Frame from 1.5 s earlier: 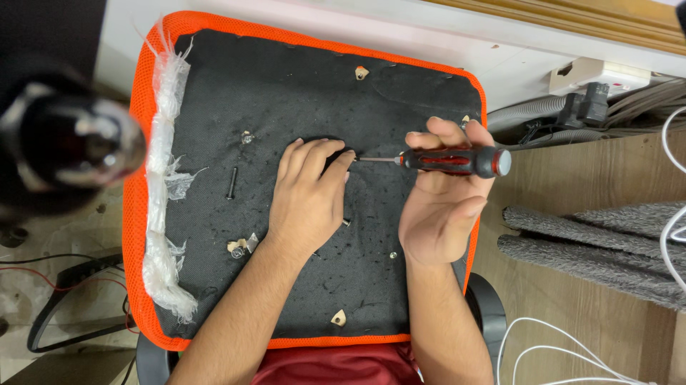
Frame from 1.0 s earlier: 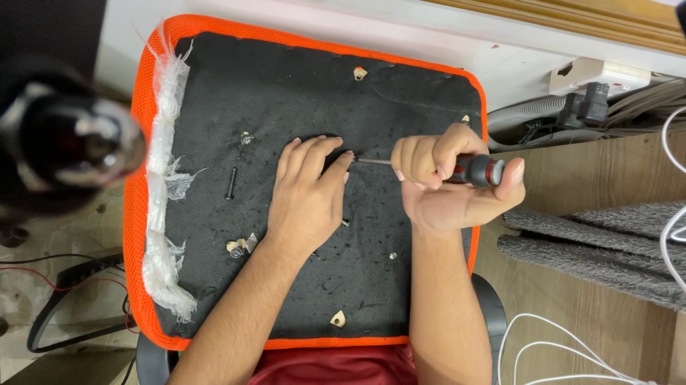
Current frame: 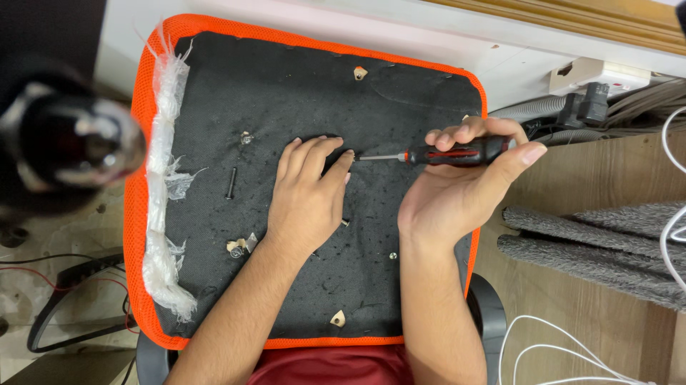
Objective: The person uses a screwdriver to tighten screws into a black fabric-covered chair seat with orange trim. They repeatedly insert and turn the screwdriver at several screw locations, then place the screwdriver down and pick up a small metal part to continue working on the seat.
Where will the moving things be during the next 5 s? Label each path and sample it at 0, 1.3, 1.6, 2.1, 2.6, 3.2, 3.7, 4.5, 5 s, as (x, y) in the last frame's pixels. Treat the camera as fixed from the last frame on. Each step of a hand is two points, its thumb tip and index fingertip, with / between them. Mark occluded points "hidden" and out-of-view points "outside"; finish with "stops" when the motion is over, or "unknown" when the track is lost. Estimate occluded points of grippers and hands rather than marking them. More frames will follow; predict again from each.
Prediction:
right hand: (539, 163)/(472, 149) (537, 156)/(473, 154) (505, 182)/(480, 145) (543, 180)/(471, 152) (535, 160)/(463, 173) (552, 159)/(475, 146) (539, 179)/(479, 148) (550, 180)/(464, 160) (456, 153)/(432, 129)

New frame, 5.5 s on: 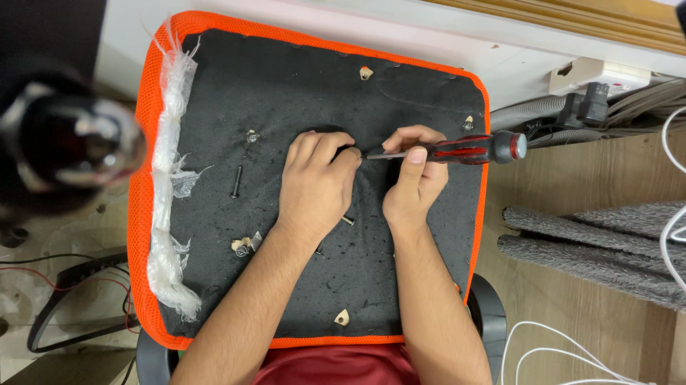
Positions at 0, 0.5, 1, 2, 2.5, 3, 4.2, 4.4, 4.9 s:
red and black screwdriver: (448, 152) (448, 158) (474, 147) (454, 141) (453, 141) (452, 141) (444, 140) stops
right hand: (416, 151)/(403, 135) (427, 159)/(426, 117) (490, 142)/(455, 125) (450, 135)/(422, 130) (448, 136)/(421, 132) (446, 135)/(418, 131) (437, 135)/(412, 132) stops

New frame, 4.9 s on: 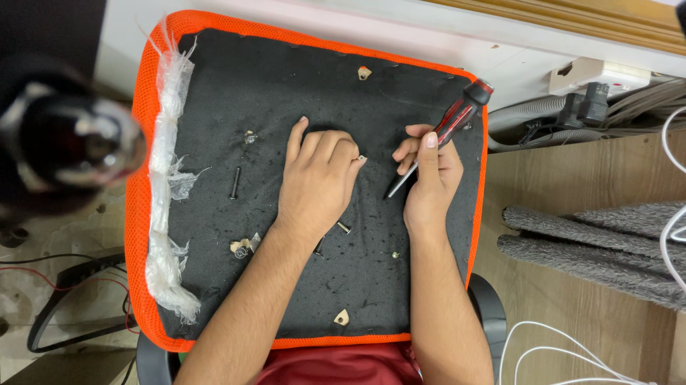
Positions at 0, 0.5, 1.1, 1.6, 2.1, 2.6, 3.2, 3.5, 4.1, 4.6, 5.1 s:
red and black screwdriver: (441, 135) (379, 148) (372, 153) (367, 149) (390, 142) (344, 155) (344, 170) (417, 143) (419, 141) (416, 146) (402, 166)
small metal screw: (360, 158) (356, 160) (352, 156) (349, 160) (355, 165) (325, 148) (325, 154) hidden hidden hidden (377, 159)
left hand: (362, 160)/(353, 157) (358, 158)/(353, 155) (355, 157)/(348, 150) (351, 158)/(345, 155) (358, 164)/(353, 161) (326, 152)/(324, 148) (327, 153)/(329, 148) (343, 155)/(343, 146) (380, 168)/(383, 162) (381, 169)/(384, 162) (377, 159)/(374, 124)
right hand: (432, 134)/(409, 133) (371, 156)/(381, 149) (358, 166)/(373, 150) (356, 160)/(373, 146) (371, 154)/(389, 127) (345, 181)/(358, 135) (350, 200)/(356, 143) (395, 147)/(442, 112) (406, 147)/(440, 114) (400, 158)/(432, 123) (390, 170)/(417, 131)

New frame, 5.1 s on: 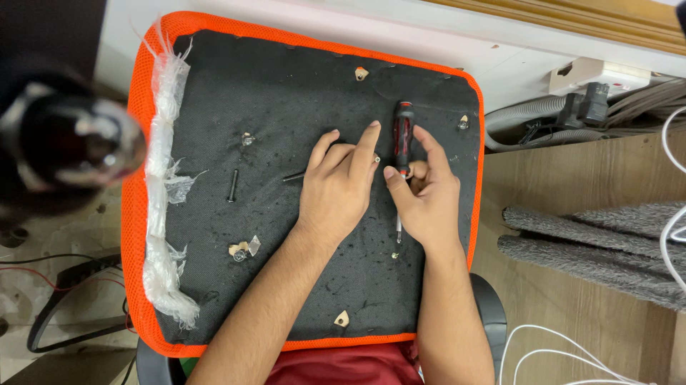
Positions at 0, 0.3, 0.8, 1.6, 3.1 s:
red and black screwdriver: (402, 167) (393, 169) (393, 169) (394, 167) (456, 171)
left hand: (377, 159)/(374, 125) (377, 159)/(370, 117) (376, 159)/(370, 114) (377, 160)/(373, 116) (374, 164)/(379, 154)
right hand: (390, 171)/(416, 131) (379, 182)/(401, 133) (380, 182)/(400, 137) (381, 177)/(411, 130) (422, 183)/(440, 171)

